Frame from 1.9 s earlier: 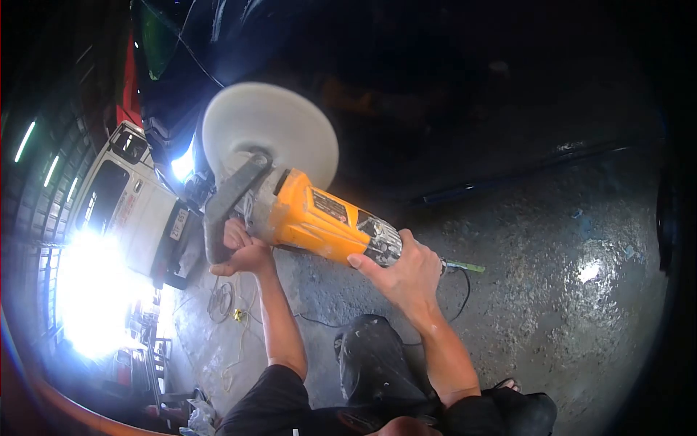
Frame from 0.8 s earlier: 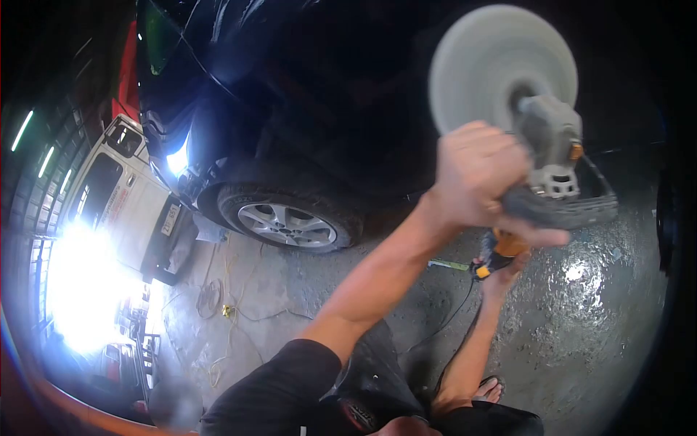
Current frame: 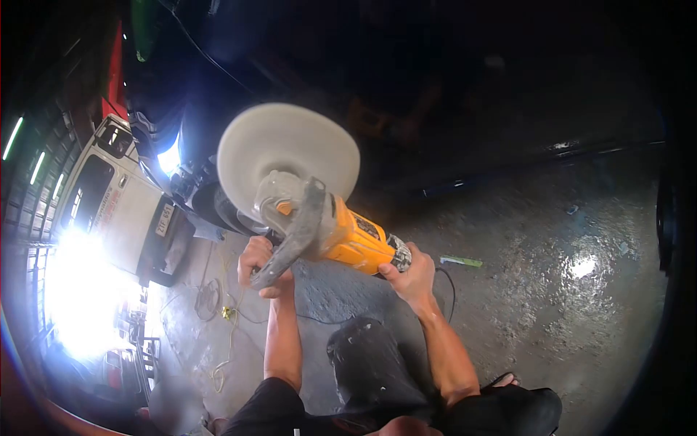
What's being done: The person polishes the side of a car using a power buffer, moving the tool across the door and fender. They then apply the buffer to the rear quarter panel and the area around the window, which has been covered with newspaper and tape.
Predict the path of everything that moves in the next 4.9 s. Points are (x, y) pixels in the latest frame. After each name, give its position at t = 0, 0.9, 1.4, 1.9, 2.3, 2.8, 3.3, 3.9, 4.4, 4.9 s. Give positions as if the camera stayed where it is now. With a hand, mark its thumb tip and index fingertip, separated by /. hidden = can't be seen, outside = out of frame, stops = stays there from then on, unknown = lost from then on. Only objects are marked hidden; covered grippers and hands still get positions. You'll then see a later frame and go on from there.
orange power buffer with white pad: (310, 218) (551, 104) hidden (406, 132) (366, 190) (631, 149) (498, 153) (374, 200) (623, 139) (434, 154)
left hand: (266, 302)/(267, 263) (613, 238)/(468, 114) unknown
right hand: (374, 267)/(398, 254) (565, 241)/(531, 233) (642, 218)/(604, 206) (483, 242)/(482, 236) (430, 251)/(445, 239) (597, 241)/(564, 228) (517, 256)/(493, 233) (426, 265)/(425, 253) (599, 238)/(570, 217) (478, 257)/(465, 239)

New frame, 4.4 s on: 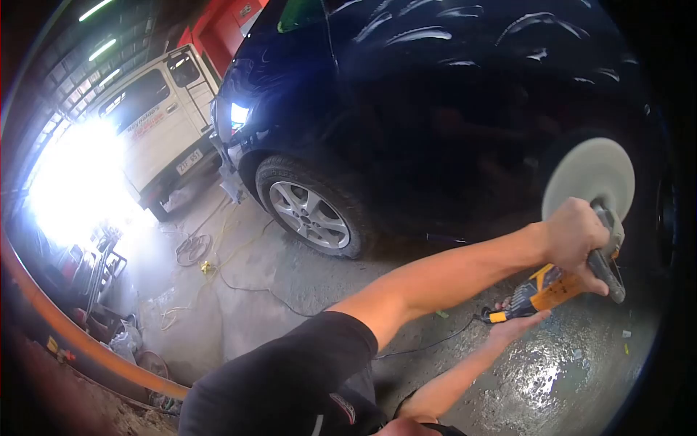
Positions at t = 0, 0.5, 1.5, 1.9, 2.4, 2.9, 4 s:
orange power buffer with white pad: (588, 240) (449, 202) (485, 177) (613, 191) (599, 253) (622, 179) (433, 176)
left hand: (593, 294)/(586, 250) (415, 260)/(392, 227) (440, 212)/(417, 175) (629, 218)/(593, 179) (614, 294)/(606, 257) (643, 198)/(617, 166) (368, 226)/(369, 190)
right hand: (549, 314)/(532, 294) (450, 291)/(446, 280) (486, 276)/(476, 268) (582, 292)/(547, 278) (550, 323)/(527, 304) (589, 283)/(558, 264) (451, 266)/(457, 263)

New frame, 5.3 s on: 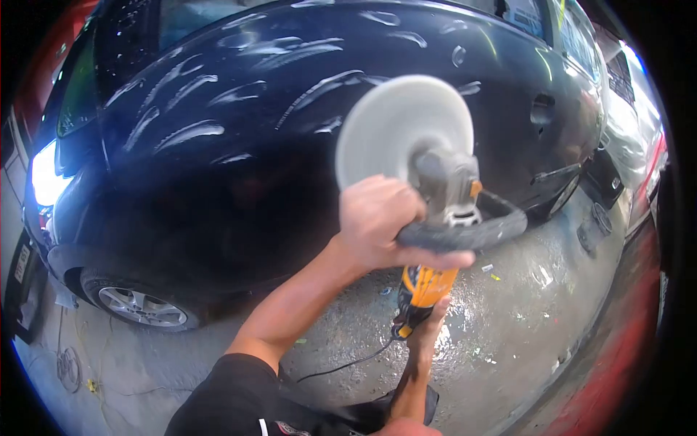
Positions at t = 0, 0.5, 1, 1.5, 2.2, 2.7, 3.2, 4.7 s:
orange power buffer with white pad: (438, 191) (241, 232) (196, 248) (450, 166) (226, 213) (138, 268) (343, 186) (204, 259)
left hand: (461, 254)/(411, 222) (178, 324)/(164, 296) (142, 361)/(132, 304) (514, 210)/(458, 172) (165, 331)/(143, 284) (90, 354)/(98, 312) (334, 277)/(255, 242) (175, 370)/(152, 320)
right hand: (451, 298)/(418, 286) (314, 338)/(316, 315) (277, 333)/(287, 321) (466, 287)/(418, 279) (306, 337)/(305, 320) (206, 337)/(238, 324) (398, 306)/(361, 300) (275, 332)/(279, 322)

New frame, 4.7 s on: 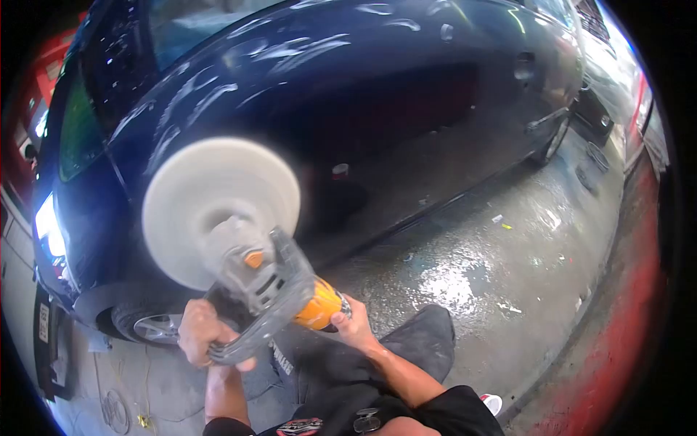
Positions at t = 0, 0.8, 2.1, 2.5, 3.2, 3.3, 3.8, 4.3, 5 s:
orange power buffer with white pad: (253, 262) (435, 173) (188, 278) (205, 284) (317, 198) (309, 204) (195, 287) (397, 167) (407, 184)
left hand: (261, 373)/(219, 333) (477, 225)/(429, 211) (155, 381)/(159, 340) (175, 388)/(173, 347) (313, 304)/(256, 285) (305, 311)/(248, 289) (184, 396)/(171, 354) (437, 228)/(368, 219) (442, 254)/(388, 238)
right hand: (332, 313)/(328, 304) (455, 261)/(419, 261) (278, 352)/(312, 316) (293, 352)/(319, 324) (390, 309)/(378, 292) (383, 311)/(375, 292) (282, 342)/(302, 317) (448, 268)/(411, 271) (438, 282)/(412, 274)

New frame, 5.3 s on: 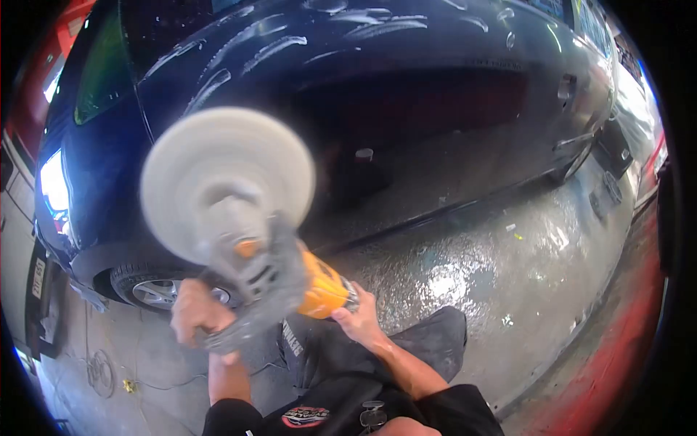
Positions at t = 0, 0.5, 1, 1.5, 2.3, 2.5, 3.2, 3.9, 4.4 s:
orange power buffer with white pad: (251, 240) (349, 227) (477, 183) (504, 173) (236, 240) (198, 249) (364, 195) (494, 159) (205, 259)
left hand: (241, 361)/(218, 318) (374, 324)/(323, 295) (512, 239)/(486, 216) (540, 218)/(516, 192) (188, 369)/(178, 306) (145, 361)/(144, 309) (360, 322)/(291, 267) (547, 217)/(499, 187) (177, 376)/(167, 329)
right hand: (331, 308)/(334, 289) (394, 301)/(374, 287) (474, 263)/(437, 259) (491, 256)/(459, 250) (319, 315)/(333, 291) (276, 319)/(302, 293) (428, 287)/(405, 274) (504, 259)/(469, 253) (304, 317)/(320, 296)

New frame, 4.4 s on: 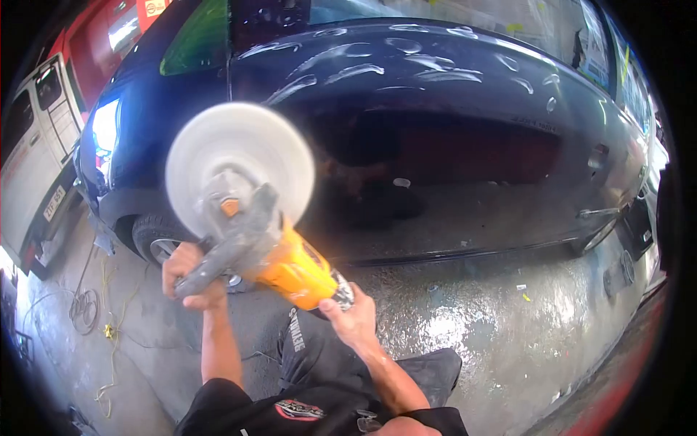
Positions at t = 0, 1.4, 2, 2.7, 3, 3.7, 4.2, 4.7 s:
orange power buffer with white pad: (251, 223) (399, 171) (549, 149) (441, 140) (309, 144) (445, 132) (580, 123) (499, 121)
left hand: (192, 311)/(193, 273) (491, 105)/(382, 74) (608, 110)/(573, 76) (471, 40)/(389, 17) (225, 80)/(187, 77) (469, 41)/(393, 21) (615, 92)/(583, 76) (538, 47)/(475, 22)
right hand: (319, 301)/(336, 291) (403, 335)/(372, 342) (543, 288)/(505, 283) (460, 312)/(404, 329) (319, 308)/(306, 327) (484, 294)/(418, 325) (611, 232)/(567, 254) (546, 274)/(478, 310)

